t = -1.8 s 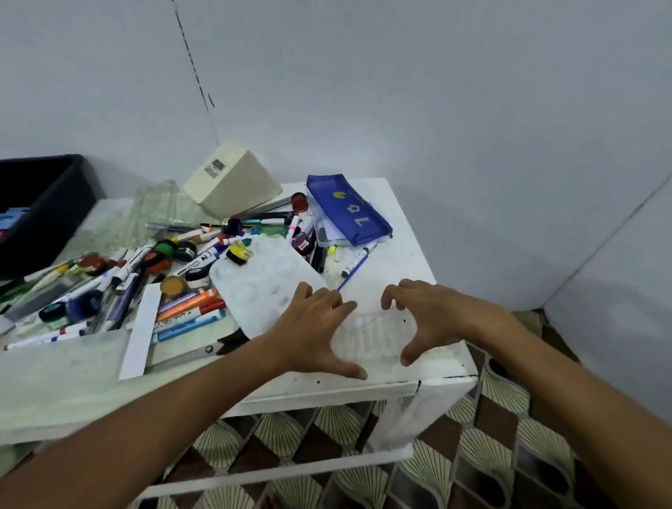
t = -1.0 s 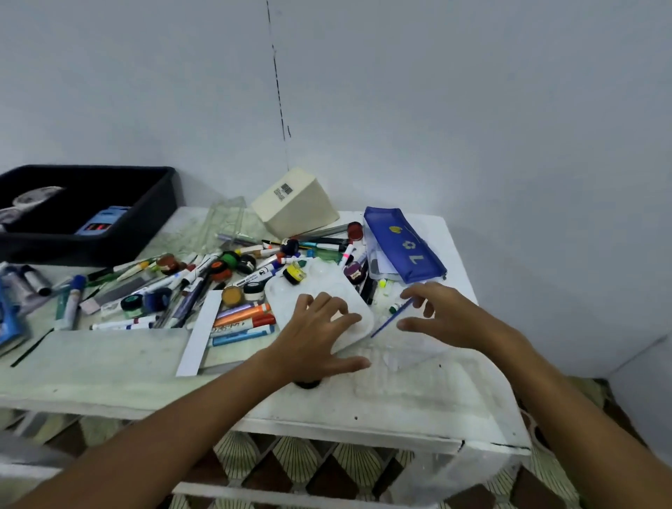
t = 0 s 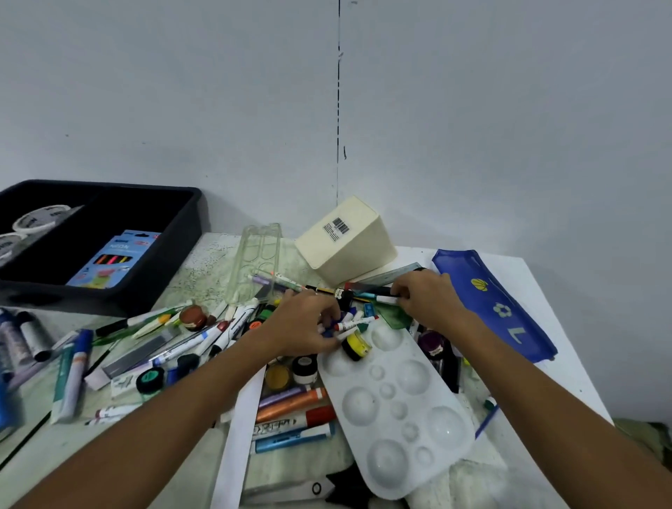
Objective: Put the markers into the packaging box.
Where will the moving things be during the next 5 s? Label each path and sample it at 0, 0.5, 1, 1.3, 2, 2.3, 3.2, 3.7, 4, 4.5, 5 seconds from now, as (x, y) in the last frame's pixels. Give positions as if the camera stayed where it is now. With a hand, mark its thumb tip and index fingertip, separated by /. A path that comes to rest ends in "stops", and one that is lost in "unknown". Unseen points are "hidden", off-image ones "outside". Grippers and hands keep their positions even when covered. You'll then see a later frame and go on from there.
short white marker with green cap: (352, 331) (344, 326) (383, 358) (452, 478) outside stops
short white marker with black cap: (386, 300) (391, 288) (443, 338) (501, 458) outside outside stops
left hand: (343, 338)/(337, 321) (333, 330)/(336, 307) (368, 353)/(373, 330) (441, 458)/(446, 443) outside/(486, 496) outside/(487, 508) (380, 460)/(373, 433) (245, 372)/(237, 357) (257, 330)/(255, 316) (281, 306)/(279, 295) (282, 298)/(281, 291)
right hand: (399, 293)/(393, 292) (393, 287)/(397, 291) (437, 336)/(438, 343) (493, 434)/(487, 437) (484, 486)/(477, 462) (483, 495)/(479, 477) (424, 412)/(422, 401) (332, 312)/(321, 310) (326, 316)/(314, 307) (323, 308)/(314, 306) (319, 294)/(315, 294)

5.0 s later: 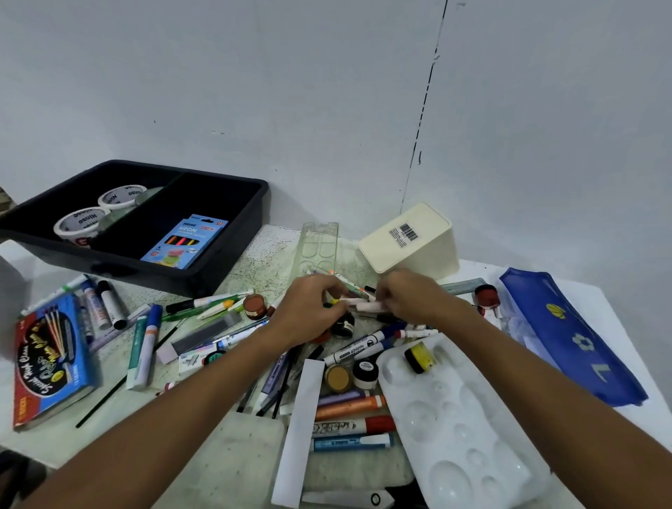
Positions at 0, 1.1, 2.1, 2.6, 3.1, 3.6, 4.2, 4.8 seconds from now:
short white marker with red-orange cap: (352, 302) (310, 298) (543, 505) outside outside outside outside outside
short white marker with blue cap: hidden hidden (570, 486) outside outside outside outside outside
left hand: (348, 299)/(347, 292) (306, 295)/(310, 287) (536, 483)/(541, 463) outside outside outside (477, 430)/(465, 397) (346, 297)/(346, 289)
right hand: (381, 299)/(376, 299) (357, 353)/(355, 346) (579, 480)/(562, 464) outside outside outside (519, 400)/(515, 389) (381, 301)/(381, 291)

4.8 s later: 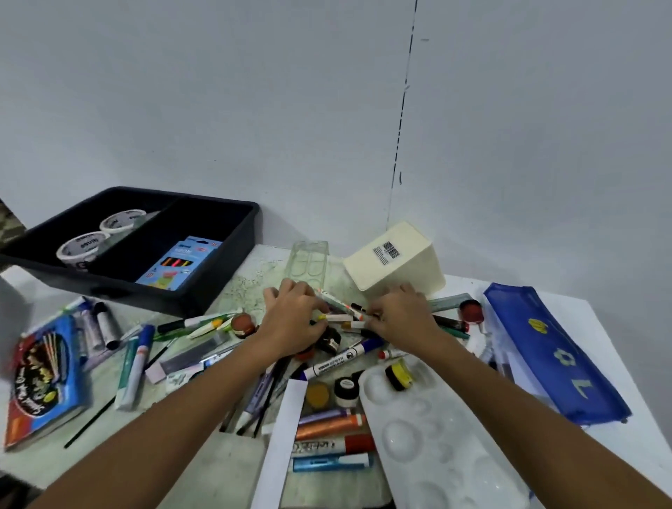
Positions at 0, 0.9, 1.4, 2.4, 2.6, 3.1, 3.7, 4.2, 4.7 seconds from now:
short white marker with yellow cap: (334, 318) (337, 305) (436, 391) outside outside outside outside outside hidden
short white marker with ochre cap: (357, 325) (367, 317) (493, 416) outside outside outside outside outside hidden
left hand: (330, 315)/(330, 307) (332, 307)/(333, 297) (440, 401)/(436, 383) outside outside outside outside (378, 394)/(373, 370) (362, 350)/(360, 336)
right hand: (364, 318)/(365, 309) (376, 319)/(375, 314) (500, 398)/(500, 389) outside outside outside outside (453, 367)/(445, 368) (402, 330)/(392, 330)

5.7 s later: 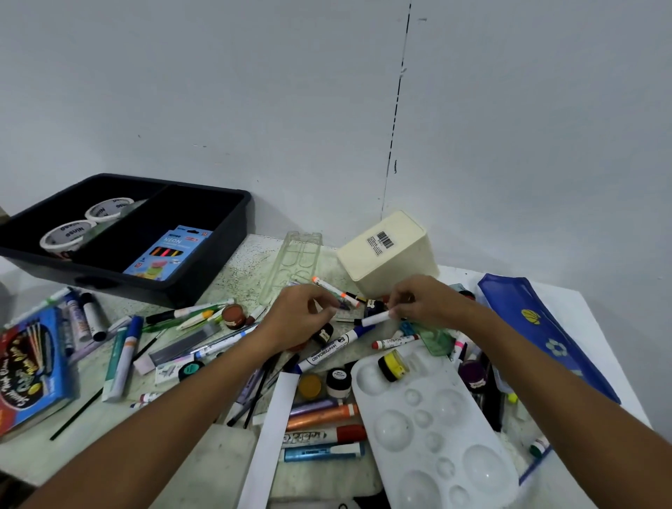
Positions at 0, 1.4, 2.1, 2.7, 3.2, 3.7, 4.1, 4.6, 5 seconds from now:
short white marker with purple cap: (374, 319) (225, 327) (196, 342) (178, 348) (246, 361) outside outside outside outside
short white marker with dark red cap: hidden hidden (247, 332) (267, 328) (288, 323) (552, 492) outside outside outside
left hand: (333, 308)/(338, 307) (223, 318)/(225, 310) (195, 331)/(197, 321) (175, 337)/(179, 325) (244, 347)/(240, 339) (505, 488)/(498, 470) outside outside outside
right hand: (390, 312)/(393, 315) (294, 328)/(294, 304) (240, 339)/(234, 320) (250, 325)/(241, 325) (292, 337)/(292, 324) (539, 468)/(543, 463) outside outside outside

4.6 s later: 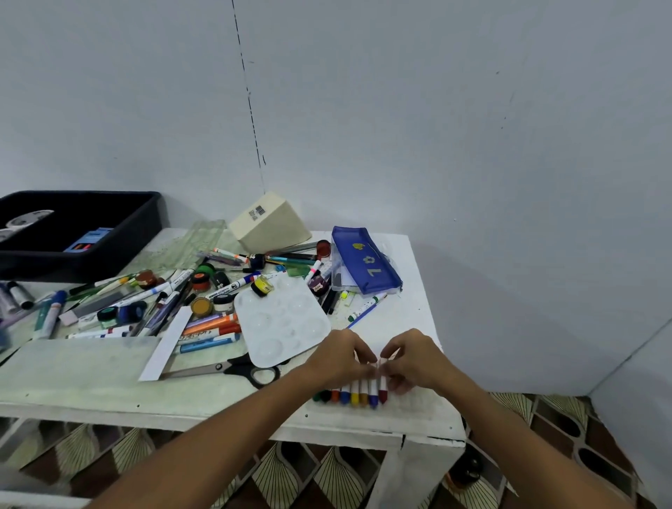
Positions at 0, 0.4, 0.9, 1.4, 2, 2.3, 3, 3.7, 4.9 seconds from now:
short white marker with amber cap: hidden hidden hidden hidden (111, 283) (111, 283) (106, 284) (34, 282) (104, 281)
left hand: (377, 366)/(376, 357) (378, 372)/(376, 364) (371, 373)/(372, 358) (247, 340)/(252, 326) (79, 294)/(86, 292) (95, 288)/(104, 282) (98, 289)/(102, 287) (22, 289)/(22, 274) (99, 277)/(93, 269)
right hand: (382, 370)/(384, 359) (382, 379)/(387, 369) (372, 360)/(378, 359) (269, 311)/(268, 303) (155, 269)/(151, 267) (169, 262)/(163, 258) (160, 264)/(155, 261) (125, 276)/(112, 279) (172, 268)/(161, 270)

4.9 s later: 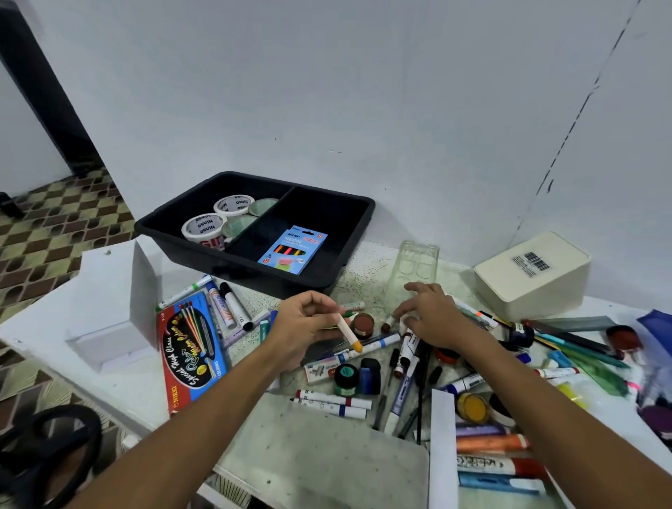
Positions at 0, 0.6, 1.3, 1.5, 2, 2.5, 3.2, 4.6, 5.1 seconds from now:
short white marker with amber cap: (348, 332) (345, 332) (421, 344) (524, 394) outside outside outside hidden hidden
short white marker with brown cap: (392, 321) (382, 322) (497, 331) (614, 381) outside outside outside hidden hidden
left hand: (337, 320)/(335, 310) (336, 320)/(331, 310) (409, 325)/(404, 316) (509, 367)/(503, 354) outside outside outside (395, 333)/(393, 313) (388, 318)/(388, 310)
right hand: (407, 318)/(388, 315) (385, 325)/(371, 323) (475, 332)/(483, 321) (595, 388)/(604, 380) outside outside outside (447, 326)/(434, 315) (442, 330)/(415, 327)

